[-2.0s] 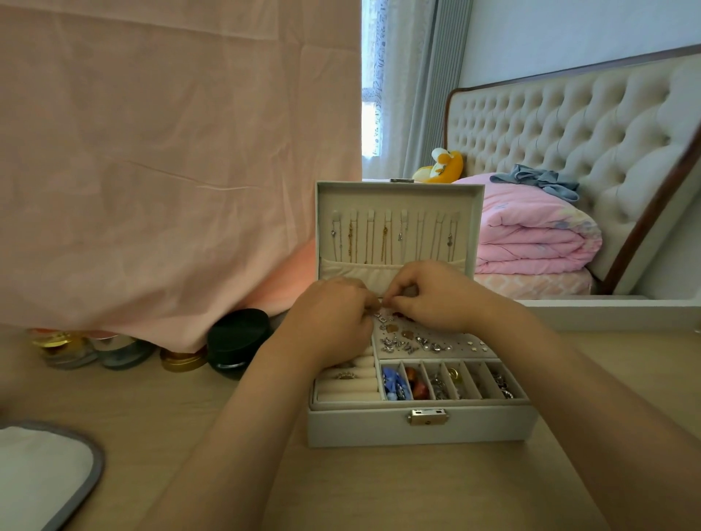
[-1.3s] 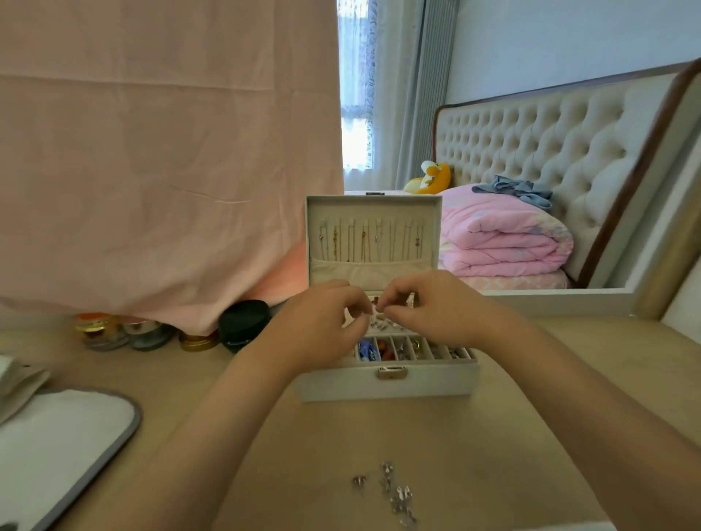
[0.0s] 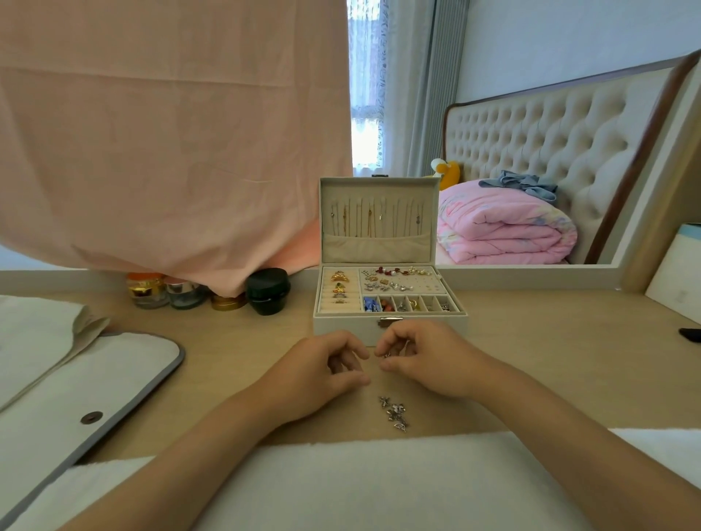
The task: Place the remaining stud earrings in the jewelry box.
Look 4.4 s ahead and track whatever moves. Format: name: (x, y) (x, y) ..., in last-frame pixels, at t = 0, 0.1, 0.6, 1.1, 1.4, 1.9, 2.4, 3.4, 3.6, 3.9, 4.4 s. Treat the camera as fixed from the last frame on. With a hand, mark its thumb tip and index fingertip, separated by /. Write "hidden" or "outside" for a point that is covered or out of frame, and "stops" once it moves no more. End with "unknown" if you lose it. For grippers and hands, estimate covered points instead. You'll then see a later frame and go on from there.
small silver stud earring: (364, 372) (368, 366) hidden hidden hidden hidden hidden hidden (374, 244) hidden hidden
small silver stud earring: (380, 357) (379, 353) (391, 282) (393, 251) (394, 235) (398, 243) (397, 241) (391, 273) (390, 273) (396, 265) (396, 274)
left hand: (369, 376)/(370, 356) (372, 369)/(370, 360) (393, 287)/(390, 288) (400, 245)/(402, 245) (393, 238)/(395, 240) (400, 247)/(399, 252) (398, 247)/(399, 249) (380, 232)/(378, 243) (378, 229)/(378, 243) (382, 235)/(382, 238) (386, 240)/(384, 238)
right hand: (379, 364)/(379, 358) (380, 363)/(377, 355) (396, 288)/(387, 273) (396, 240)/(398, 233) (398, 237)/(395, 231) (399, 250)/(397, 238) (399, 245)/(397, 238) (392, 273)/(392, 271) (389, 270)/(391, 269) (397, 261)/(397, 262) (397, 272)/(395, 273)

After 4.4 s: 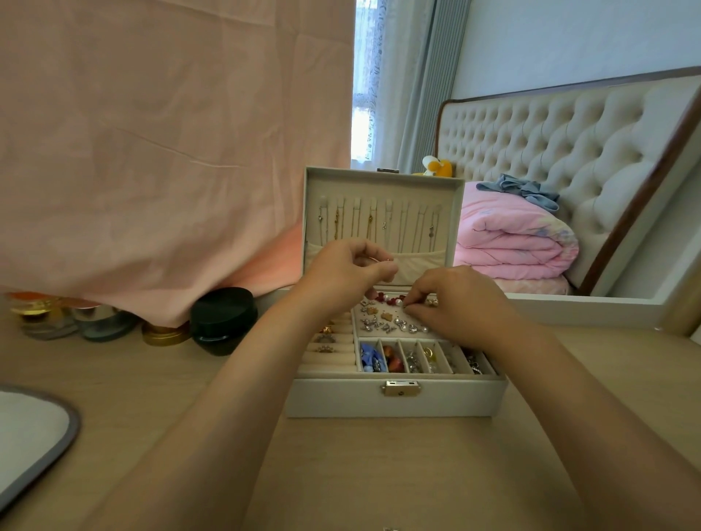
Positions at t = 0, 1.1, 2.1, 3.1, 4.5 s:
left hand: (396, 262)/(393, 259) (383, 305)/(398, 305) (400, 299)/(407, 297) outside (372, 475)/(387, 478)
right hand: (405, 303)/(402, 304) (398, 305)/(401, 302) (412, 297)/(404, 296) outside outside

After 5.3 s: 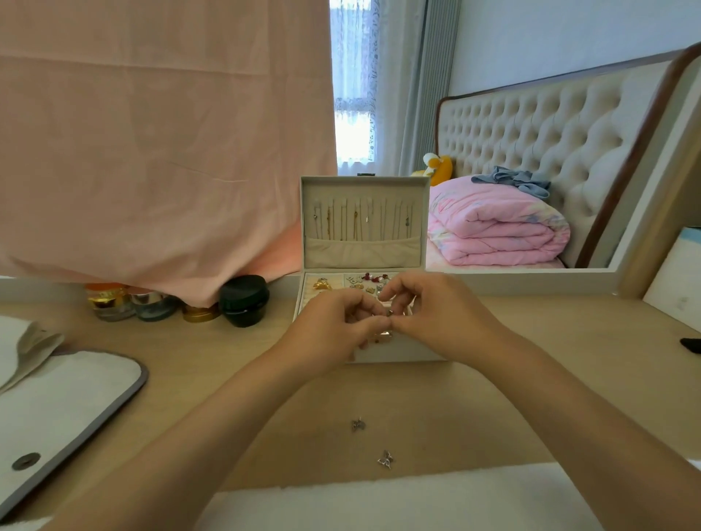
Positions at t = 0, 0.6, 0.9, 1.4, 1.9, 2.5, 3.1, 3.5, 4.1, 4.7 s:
silver stud earring: (389, 312) (396, 238) (397, 239) (395, 278) (392, 283) hidden hidden hidden hidden hidden
silver stud earring: hidden hidden hidden hidden hidden (398, 247) (405, 282) (401, 286) hidden hidden
left hand: (387, 320)/(385, 319) (394, 240)/(398, 243) (393, 243)/(397, 245) (382, 250)/(381, 250) (386, 248)/(386, 249) (394, 245)/(395, 246) (394, 278)/(402, 275) (392, 282)/(404, 278) (394, 278)/(399, 275) (357, 386)/(366, 386)
right hand: (384, 322)/(382, 304) (401, 241)/(391, 228) (403, 244)/(401, 237) (398, 275)/(397, 275) (394, 281)/(394, 281) (391, 257)/(391, 242) (405, 283)/(408, 282) (406, 284)/(407, 286) (401, 279)/(392, 283) (371, 398)/(359, 398)

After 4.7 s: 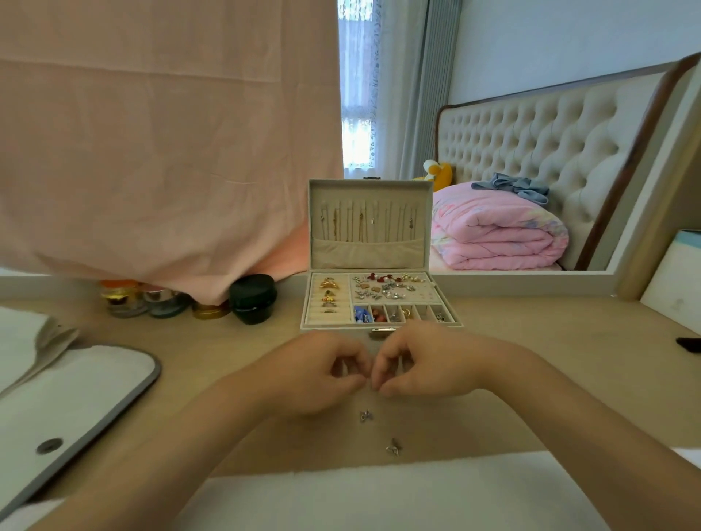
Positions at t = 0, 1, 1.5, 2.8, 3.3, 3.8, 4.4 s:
silver flower stud earring: (366, 416) (366, 375) (386, 281) hidden hidden (411, 237) (420, 280)
silver flower stud earring: (394, 447) (381, 393) (402, 279) (418, 275) (413, 285) hidden hidden
left hand: (366, 377)/(375, 377) (367, 382)/(378, 371) (384, 280)/(392, 282) (395, 243)/(396, 244) (393, 238)/(393, 242) (408, 235)/(410, 239) (413, 274)/(418, 273)
right hand: (379, 388)/(368, 388) (382, 396)/(381, 390) (402, 282)/(396, 273) (419, 277)/(417, 274) (414, 280)/(413, 282) (412, 250)/(416, 235) (424, 283)/(423, 282)

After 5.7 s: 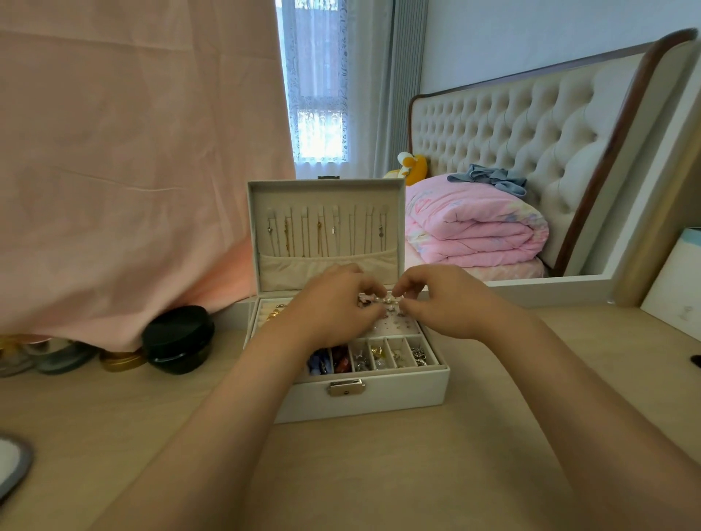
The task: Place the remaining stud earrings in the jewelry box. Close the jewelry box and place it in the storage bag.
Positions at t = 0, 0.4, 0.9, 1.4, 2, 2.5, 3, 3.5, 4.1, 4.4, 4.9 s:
cream jewelry box: (336, 309) (336, 309) (339, 305) (344, 330) (338, 351) (340, 351) (335, 358) (177, 450) outside outside outside
left hand: (388, 302)/(387, 288) (282, 221)/(270, 194) (282, 192)/(239, 165) (254, 274)/(244, 241) (259, 379)/(259, 332) (289, 378)/(281, 320) (270, 349)/(245, 312) (1, 470)/outside outside outside outside
right hand: (402, 300)/(392, 297) (381, 260)/(391, 213) (375, 218)/(411, 163) (420, 267)/(421, 240) (409, 364)/(406, 303) (386, 368)/(385, 314) (372, 387)/(402, 315) (229, 479)/(278, 349) outside/(4, 445) outside/(91, 400) outside/(0, 392)

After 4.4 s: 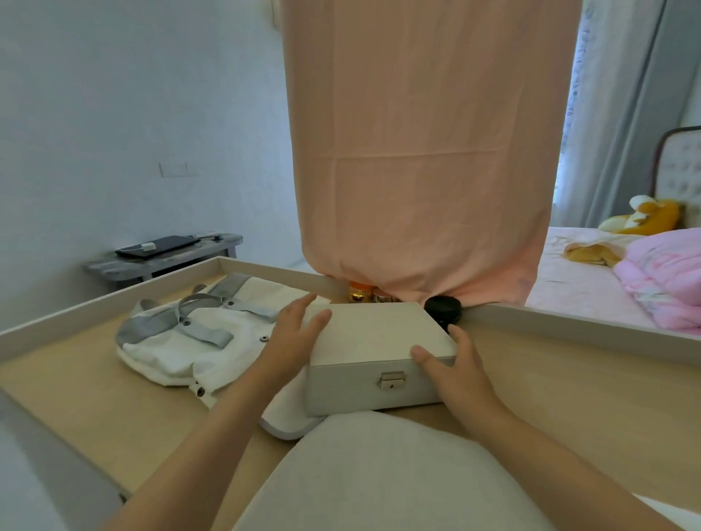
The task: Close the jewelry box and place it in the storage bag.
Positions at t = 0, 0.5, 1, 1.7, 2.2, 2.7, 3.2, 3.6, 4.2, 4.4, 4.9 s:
cream jewelry box: (378, 356) (363, 345) (354, 353) (330, 349) (324, 357) stops
white canvas bag with gray straps: (214, 339) (214, 339) (214, 339) (214, 339) (203, 333) (203, 339) (198, 334) (201, 337) (195, 340) (198, 342) (206, 333)
left hand: (325, 306)/(314, 291) (318, 307)/(307, 289) (313, 327)/(302, 309) (290, 327)/(273, 315) (253, 363)/(245, 344) (223, 313)/(213, 324) (224, 298)/(253, 285) (236, 301)/(265, 293) (236, 281)/(258, 265) (251, 307)/(280, 291) (294, 306)/(288, 290)
right hand: (417, 346)/(448, 322) (397, 315)/(414, 307) (383, 314)/(414, 300) (353, 304)/(374, 291) (260, 315)/(252, 312) (258, 321)/(252, 306) (269, 270)/(261, 265) (290, 296)/(280, 276) (303, 289)/(291, 270) (314, 281)/(306, 273) (325, 297)/(316, 293)

